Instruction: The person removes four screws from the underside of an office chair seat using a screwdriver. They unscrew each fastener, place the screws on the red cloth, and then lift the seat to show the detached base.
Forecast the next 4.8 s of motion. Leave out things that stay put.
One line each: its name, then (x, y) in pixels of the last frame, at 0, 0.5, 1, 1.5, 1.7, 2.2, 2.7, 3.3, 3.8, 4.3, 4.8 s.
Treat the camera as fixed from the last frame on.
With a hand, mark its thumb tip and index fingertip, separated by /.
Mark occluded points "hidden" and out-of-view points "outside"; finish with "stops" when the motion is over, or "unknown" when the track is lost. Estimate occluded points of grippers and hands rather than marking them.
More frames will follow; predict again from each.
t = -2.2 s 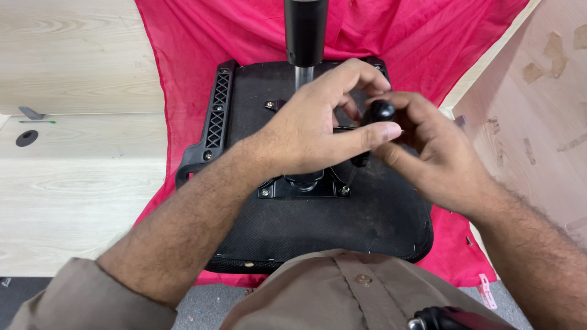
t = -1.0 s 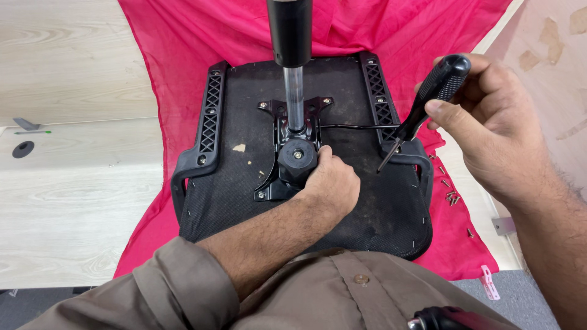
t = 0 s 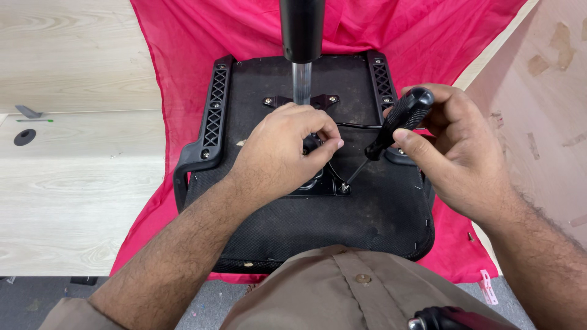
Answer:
black-handled screwdriver: (390, 133) (387, 134) (368, 142) (357, 139) (360, 145) (361, 147) (358, 154) (386, 135) (439, 107) (421, 108) (358, 91)
left hand: (338, 145)/(331, 143) (345, 145)/(338, 145) (359, 122)/(376, 81) (397, 135)/(357, 100) (375, 116)/(399, 109) (380, 130)/(399, 111) (382, 148)/(402, 122) (382, 135)/(339, 118) (335, 200)/(345, 175) (341, 208)/(345, 199) (157, 192)/(153, 194)
right hand: (404, 138)/(409, 100) (397, 141)/(403, 103) (387, 150)/(375, 110) (356, 156)/(364, 115) (367, 148)/(354, 105) (363, 150)/(360, 109) (370, 158)/(363, 123) (392, 144)/(393, 108) (443, 113)/(457, 77) (422, 112)/(436, 78) (374, 83)/(381, 56)

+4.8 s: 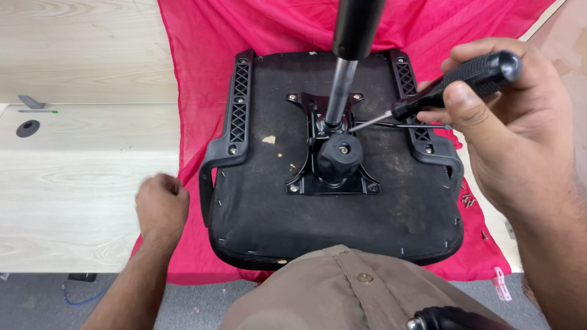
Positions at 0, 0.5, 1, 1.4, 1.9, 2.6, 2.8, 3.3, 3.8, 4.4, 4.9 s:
black-handled screwdriver: (436, 93) (353, 107) (323, 138) (319, 143) (315, 144) (301, 144) (301, 148) (301, 136) (293, 158) (299, 147) (284, 152)
left hand: (179, 185)/(176, 186) (192, 212)/(182, 209) (196, 145)/(195, 146) (237, 116)/(236, 115) (326, 124)/(346, 99) (319, 130)/(303, 115) (324, 140)/(295, 122) (229, 110)/(212, 112) (225, 185)/(227, 213) stops
right hand: (459, 86)/(468, 57) (365, 103)/(371, 71) (322, 143)/(329, 109) (313, 149)/(322, 115) (323, 153)/(316, 110) (295, 148)/(297, 116) (299, 158)/(295, 130) (302, 132)/(295, 105) (303, 117)/(312, 171) (292, 92)/(297, 130) (289, 83)/(291, 134)

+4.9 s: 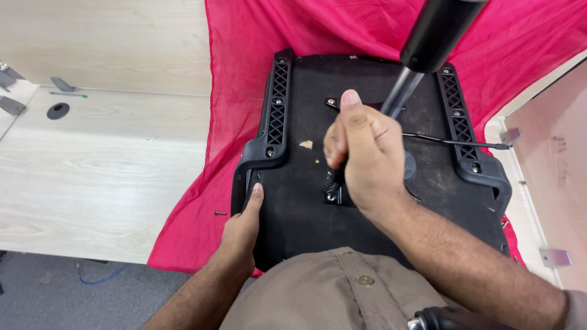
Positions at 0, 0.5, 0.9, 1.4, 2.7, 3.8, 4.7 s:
black-handled screwdriver: (341, 167) (353, 151) (354, 151) (350, 169) (342, 152) (353, 152) (355, 154)
left hand: (257, 188)/(253, 220) (257, 186)/(259, 215) (262, 189)/(259, 213) (260, 189)/(248, 213) (259, 188)/(259, 212) (362, 123)/(376, 116) (363, 126)/(370, 118)
right hand: (355, 96)/(349, 148) (366, 91)/(354, 128) (359, 95)/(352, 126) (354, 89)/(363, 136) (340, 109)/(344, 113) (377, 139)/(369, 116) (354, 150)/(354, 117)

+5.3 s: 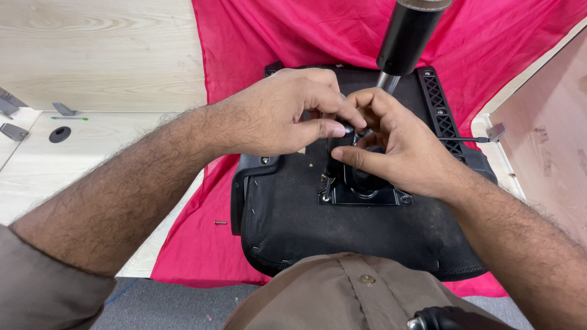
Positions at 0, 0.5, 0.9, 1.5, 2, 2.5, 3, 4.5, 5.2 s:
left hand: (344, 133)/(357, 123) (358, 140)/(359, 113) (357, 145)/(329, 126) (348, 137)/(357, 128) (348, 141)/(363, 133) (361, 136)/(328, 126) (354, 142)/(337, 129) (356, 143)/(349, 119) (357, 140)/(353, 122)
right hand: (338, 154)/(339, 118) (340, 159)/(342, 123) (333, 166)/(339, 130) (340, 160)/(341, 124) (344, 156)/(340, 133) (333, 154)/(337, 118) (331, 158)/(342, 113) (335, 160)/(343, 130) (336, 159)/(333, 132)

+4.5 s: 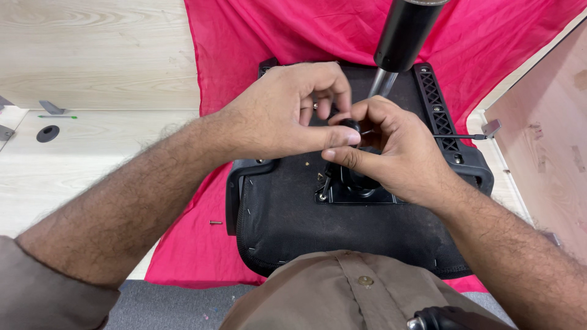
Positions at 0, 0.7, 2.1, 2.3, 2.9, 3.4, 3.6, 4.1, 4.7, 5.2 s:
left hand: (352, 142)/(345, 118) (353, 139)/(349, 120) (347, 134)/(362, 121) (351, 152)/(343, 128) (348, 154)/(344, 130) (345, 154)/(338, 129) (360, 156)/(330, 120) (348, 148)/(337, 124) (331, 136)/(349, 134) (338, 142)/(360, 129)
right hand: (332, 158)/(339, 128) (332, 158)/(329, 131) (344, 153)/(338, 120) (339, 158)/(331, 128) (323, 162)/(329, 130) (335, 157)/(333, 115) (324, 159)/(332, 128) (327, 161)/(332, 124) (335, 158)/(331, 124) (333, 150)/(345, 119)

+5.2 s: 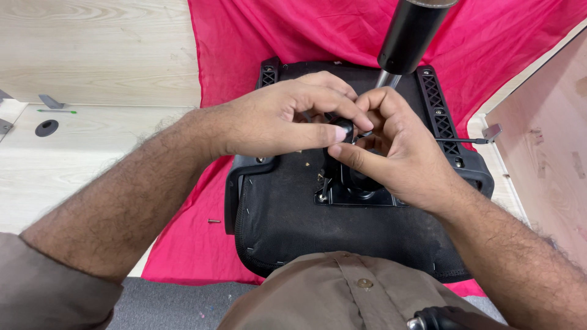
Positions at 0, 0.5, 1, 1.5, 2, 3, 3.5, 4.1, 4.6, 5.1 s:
left hand: (343, 141)/(365, 129) (363, 151)/(332, 119) (355, 143)/(340, 118) (346, 139)/(361, 131) (351, 143)/(372, 126) (363, 165)/(338, 125) (360, 162)/(343, 126) (358, 161)/(342, 128) (349, 145)/(365, 126) (348, 141)/(370, 126)
right hand: (337, 149)/(349, 119) (333, 154)/(339, 128) (335, 159)/(341, 115) (349, 158)/(339, 128) (349, 159)/(341, 127) (335, 165)/(339, 127) (328, 169)/(339, 129) (329, 169)/(337, 127) (343, 165)/(344, 121) (349, 157)/(345, 125)

